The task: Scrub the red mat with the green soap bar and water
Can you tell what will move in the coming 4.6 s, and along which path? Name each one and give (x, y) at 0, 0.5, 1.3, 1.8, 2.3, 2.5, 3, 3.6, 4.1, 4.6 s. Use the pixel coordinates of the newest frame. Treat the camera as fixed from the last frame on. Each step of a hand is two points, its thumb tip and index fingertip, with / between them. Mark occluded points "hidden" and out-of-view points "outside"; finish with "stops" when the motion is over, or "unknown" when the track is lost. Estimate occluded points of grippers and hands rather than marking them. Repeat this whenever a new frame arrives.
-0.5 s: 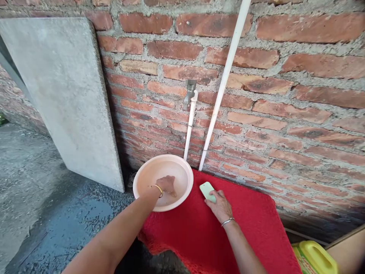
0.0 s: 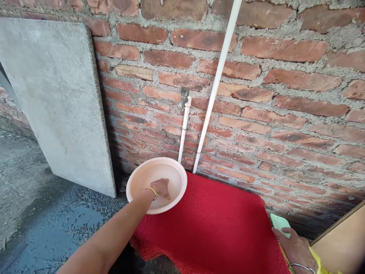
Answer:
light green soap bar: (197, 188) (193, 183) (264, 206) (194, 191) (201, 186) (194, 181) (270, 207) (195, 194) (284, 234) (232, 218)

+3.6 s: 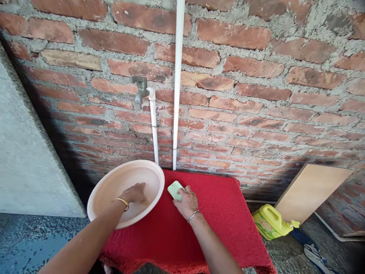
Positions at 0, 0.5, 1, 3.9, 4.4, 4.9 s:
light green soap bar: (176, 191) (255, 206) (212, 205) (149, 240) (260, 243) (207, 226)
right hand: (176, 201)/(178, 194) (249, 208)/(253, 208) (212, 214)/(213, 209) (151, 258)/(152, 244) (249, 248)/(252, 245) (206, 237)/(207, 229)

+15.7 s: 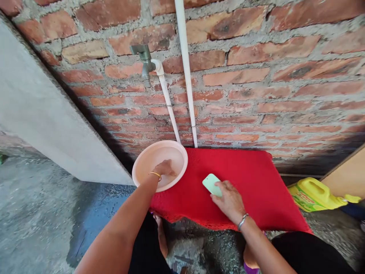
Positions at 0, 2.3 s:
light green soap bar: (214, 186) (288, 195)
right hand: (215, 194)/(215, 187) (279, 197)/(281, 193)

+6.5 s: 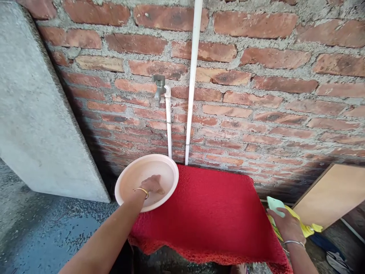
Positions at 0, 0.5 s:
light green soap bar: (277, 207) (190, 188)
right hand: (268, 204)/(273, 207) (188, 196)/(190, 191)

